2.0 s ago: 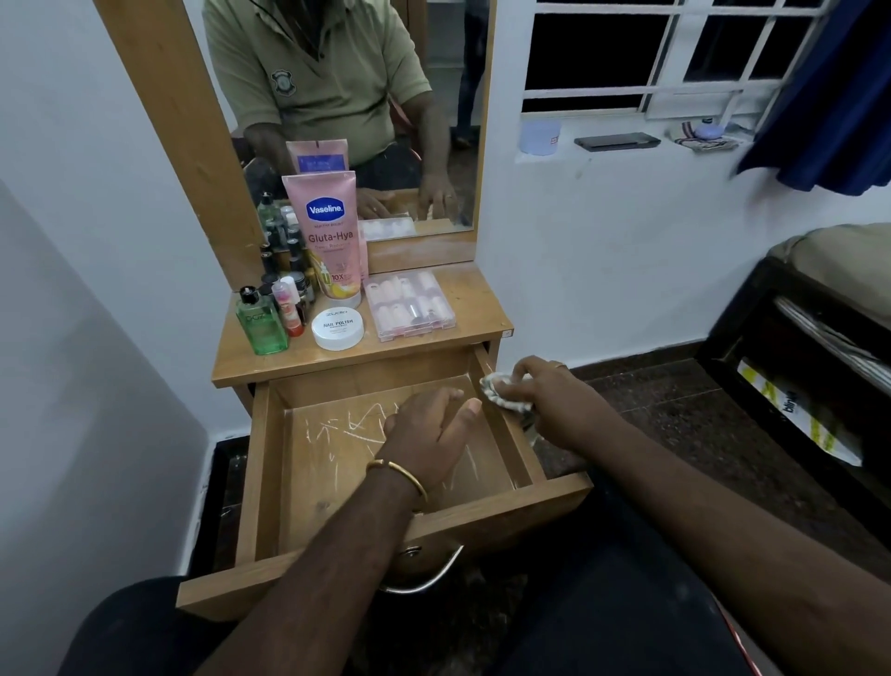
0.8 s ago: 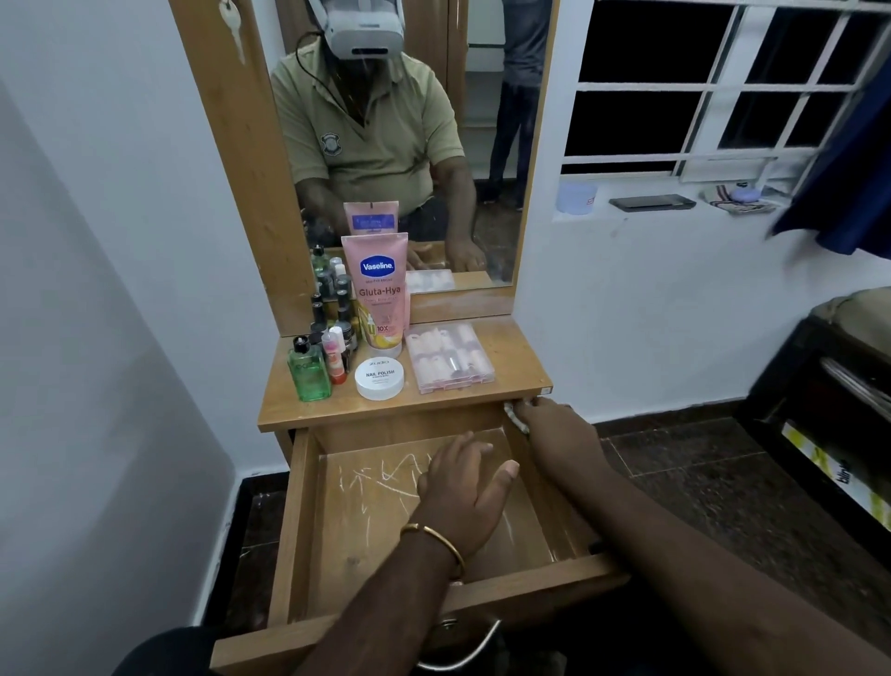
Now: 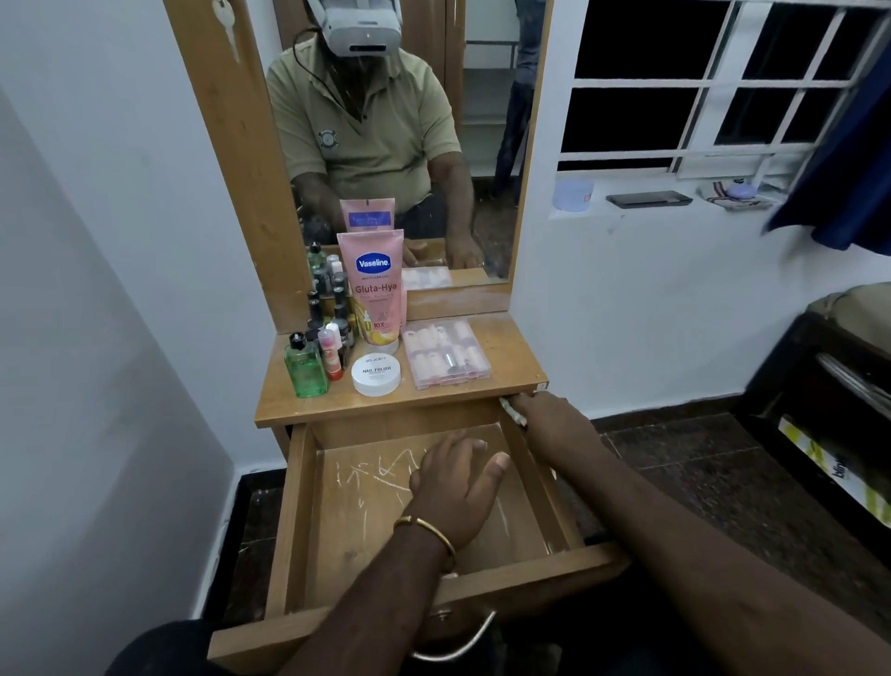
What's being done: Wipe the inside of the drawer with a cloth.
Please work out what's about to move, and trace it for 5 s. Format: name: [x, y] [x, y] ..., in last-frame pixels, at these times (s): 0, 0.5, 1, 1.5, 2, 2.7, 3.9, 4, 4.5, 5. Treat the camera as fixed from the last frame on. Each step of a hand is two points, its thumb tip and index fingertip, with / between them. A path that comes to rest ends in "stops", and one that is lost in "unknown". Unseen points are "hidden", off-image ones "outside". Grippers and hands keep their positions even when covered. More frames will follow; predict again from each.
striped white cloth: [514, 411] [577, 521] [579, 511] [614, 532] [573, 543] [421, 604] [475, 488] [459, 498] [356, 570] [351, 573]
left hand: [501, 457]/[489, 448] [491, 455]/[482, 450] [491, 456]/[481, 458] [488, 456]/[478, 462] [470, 442]/[466, 436] [245, 444]/[267, 440] [249, 421]/[292, 440] [258, 425]/[302, 448] [255, 433]/[301, 447] [262, 432]/[293, 444]
right hand: [513, 411]/[510, 408] [593, 535]/[580, 537] [586, 511]/[563, 508] [620, 506]/[575, 532] [587, 556]/[561, 567] [443, 632]/[405, 621] [469, 458]/[454, 443] [450, 477]/[434, 473] [372, 577]/[378, 578] [368, 568]/[350, 560]

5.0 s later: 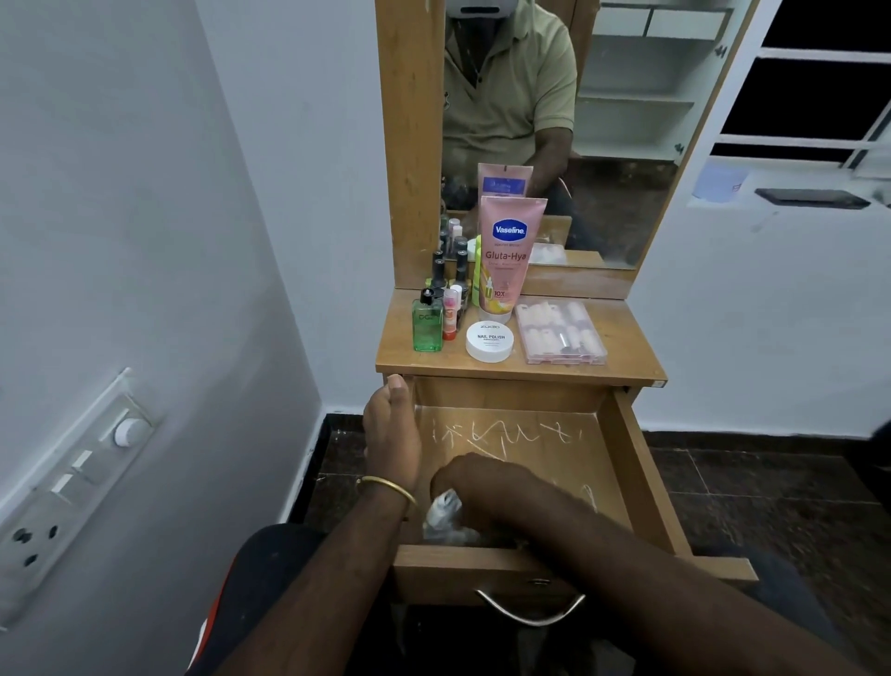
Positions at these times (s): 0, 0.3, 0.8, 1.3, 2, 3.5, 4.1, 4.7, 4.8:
striped white cloth: [445, 518] [534, 414] [552, 434] [452, 435] [508, 424] [532, 425] [475, 492] [533, 466] [535, 456]
left hand: [391, 373]/[417, 390] [392, 374]/[415, 396] [395, 375]/[416, 398] [396, 372]/[422, 397] [396, 374]/[412, 412] [419, 373]/[438, 404] [427, 380]/[436, 415] stops
right hand: [461, 518]/[445, 507] [540, 417]/[534, 398] [499, 429]/[500, 419] [469, 447]/[452, 435] [514, 427]/[516, 411] [536, 431]/[543, 418] [436, 467]/[430, 422] [546, 466]/[537, 449] [542, 463]/[549, 441]

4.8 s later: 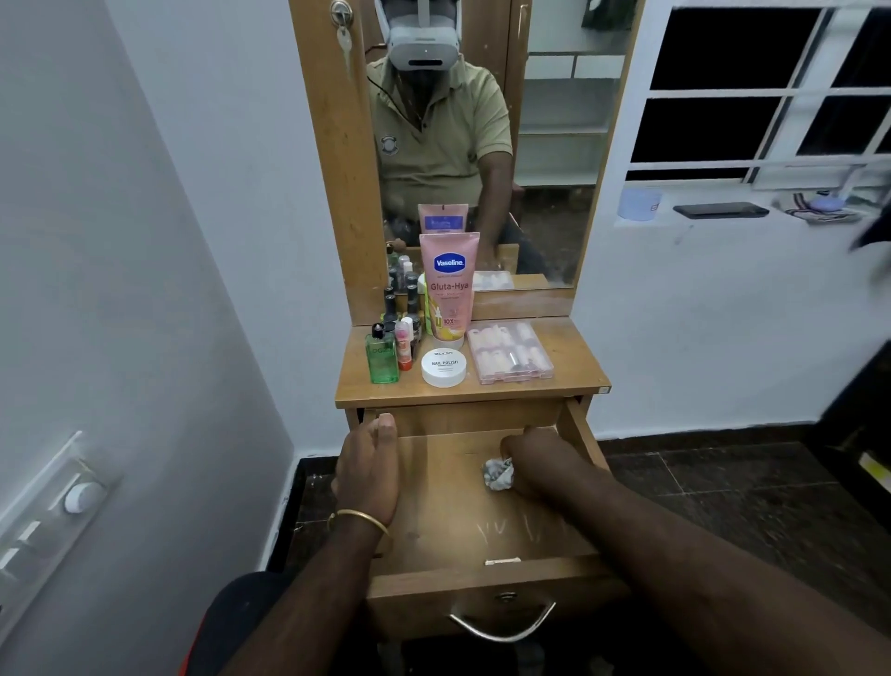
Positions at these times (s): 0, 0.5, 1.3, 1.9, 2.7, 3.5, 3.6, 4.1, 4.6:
striped white cloth: [498, 474] [440, 531] [510, 499] [432, 546] [509, 460] [460, 503] [435, 481] [424, 539] [425, 515]
left hand: [380, 411]/[396, 444] [386, 411]/[398, 436] [386, 413]/[399, 448] [383, 412]/[398, 434] [382, 411]/[400, 442] [310, 416]/[343, 418] [308, 417]/[341, 420] [314, 415]/[347, 417] [273, 433]/[347, 443]
right hand: [505, 479]/[511, 457] [407, 498]/[423, 474] [518, 512]/[522, 485] [415, 543]/[407, 517] [516, 464]/[507, 444] [476, 499]/[454, 492] [450, 475]/[430, 469] [397, 517]/[397, 506] [419, 515]/[410, 514]

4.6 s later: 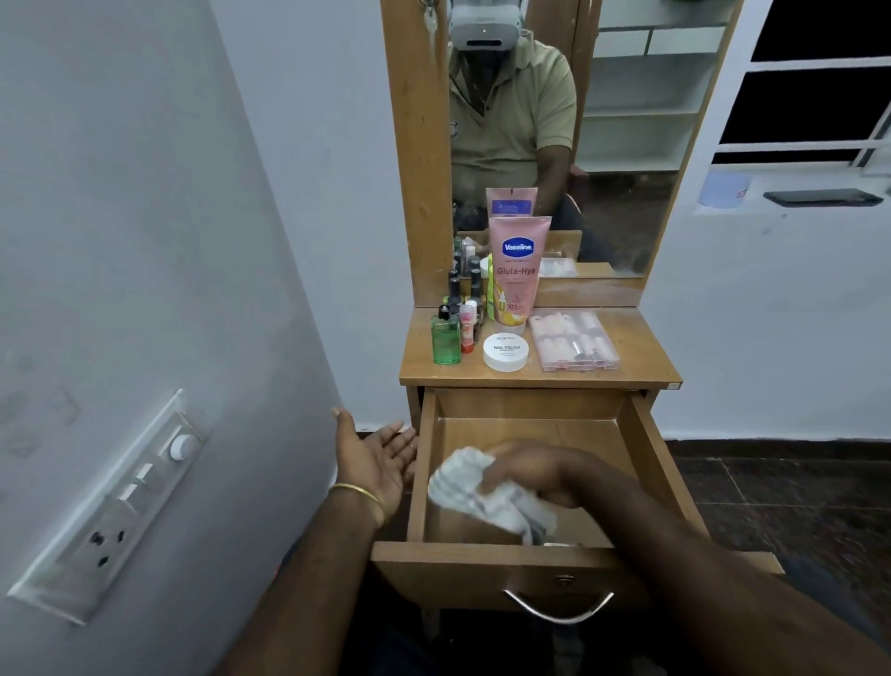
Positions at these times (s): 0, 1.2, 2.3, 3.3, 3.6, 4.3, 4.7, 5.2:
striped white cloth: [484, 495] [439, 524] [755, 515] [696, 539] [784, 513] [685, 475] [708, 422] [641, 322]
left hand: [344, 404]/[408, 420] [327, 432]/[405, 432] [484, 380]/[478, 379] [501, 395]/[502, 411] [471, 388]/[496, 395] [340, 402]/[374, 385] [371, 395]/[402, 384] [425, 381]/[449, 386]
right hand: [479, 494]/[469, 492] [442, 516]/[428, 512] [750, 501]/[731, 508] [712, 534]/[670, 526] [783, 493]/[744, 482] [697, 482]/[672, 477] [699, 393]/[690, 394] [644, 304]/[641, 305]

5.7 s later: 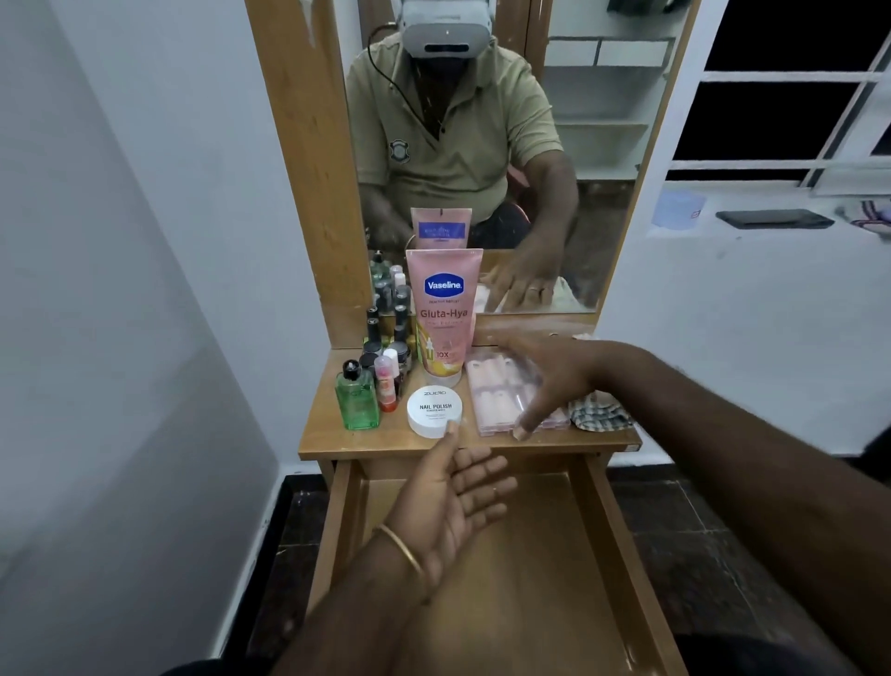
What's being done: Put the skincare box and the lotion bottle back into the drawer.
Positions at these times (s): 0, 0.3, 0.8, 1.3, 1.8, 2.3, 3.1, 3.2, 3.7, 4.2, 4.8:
clear plastic skincare box: [510, 396] [512, 394] [516, 489] [533, 623] [535, 639] [551, 648] stops
round white nail polish wipes jar: [434, 410] [434, 410] [434, 410] [434, 410] [434, 410] [434, 410] [476, 446] [504, 494] [535, 600] [543, 616] [543, 616]
pink Vaseline lotion tube: [444, 314] [444, 314] [444, 314] [444, 314] [444, 314] [444, 314] [444, 314] [444, 314] [444, 314] [444, 314] [451, 345]
left hand: [460, 425]/[494, 452] [484, 421]/[512, 450] [484, 507]/[479, 500] [498, 579]/[502, 574] [515, 594]/[513, 572] [475, 521]/[465, 501] [445, 502]/[438, 486] [444, 500]/[438, 484] [448, 507]/[440, 491] [449, 501]/[439, 486] [453, 505]/[443, 492]
right hand: [515, 435]/[484, 343] [516, 439]/[476, 340] [483, 556]/[529, 388] [503, 598]/[517, 536] [511, 637]/[520, 577] [506, 567]/[513, 536] [442, 470]/[489, 431] [467, 527]/[516, 485] [505, 646]/[540, 563] [447, 297]/[469, 227] [466, 308]/[468, 291]

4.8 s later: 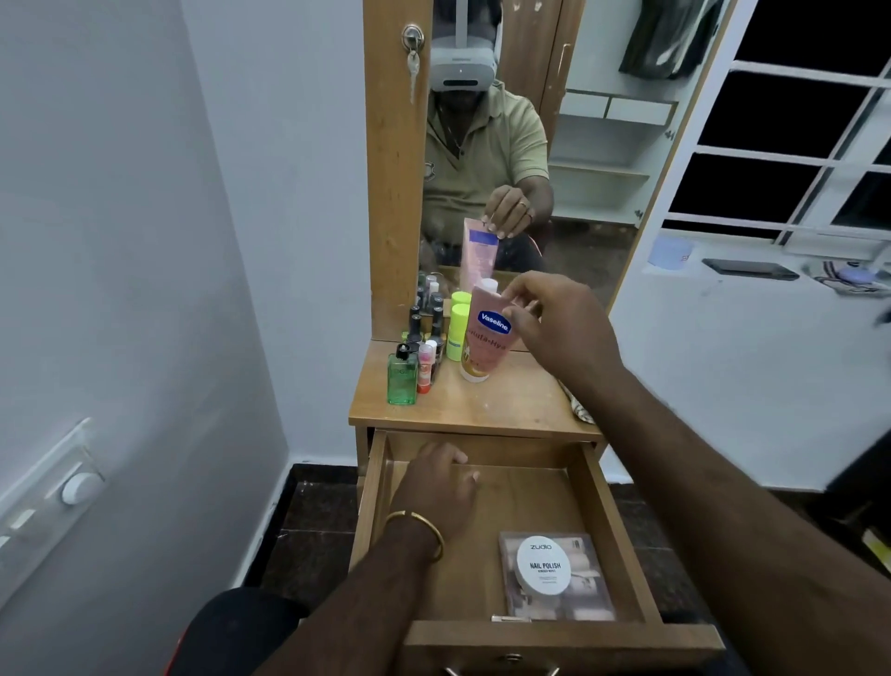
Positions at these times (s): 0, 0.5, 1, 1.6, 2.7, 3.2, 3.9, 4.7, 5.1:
pink Vaseline lotion tube: [489, 336] [516, 427] [510, 477] stops
small pink bottle with white cap: [489, 286] [489, 286] [489, 286] [489, 286] [489, 286] [482, 332] [527, 492] [530, 517] [538, 518]
left hand: [475, 470]/[467, 460] [445, 428]/[452, 452] [458, 466]/[452, 482] [466, 487]/[459, 468] [478, 496]/[458, 452] [479, 494]/[463, 463] [492, 518]/[500, 493] [492, 531]/[510, 501] [493, 518]/[509, 494]
right hand: [506, 306]/[507, 294] [586, 429]/[595, 426] [540, 507]/[556, 483] [555, 486]/[548, 490] [491, 320]/[494, 292] [487, 316]/[494, 307] [554, 461]/[567, 466] [563, 506]/[562, 497] [508, 415]/[518, 401]

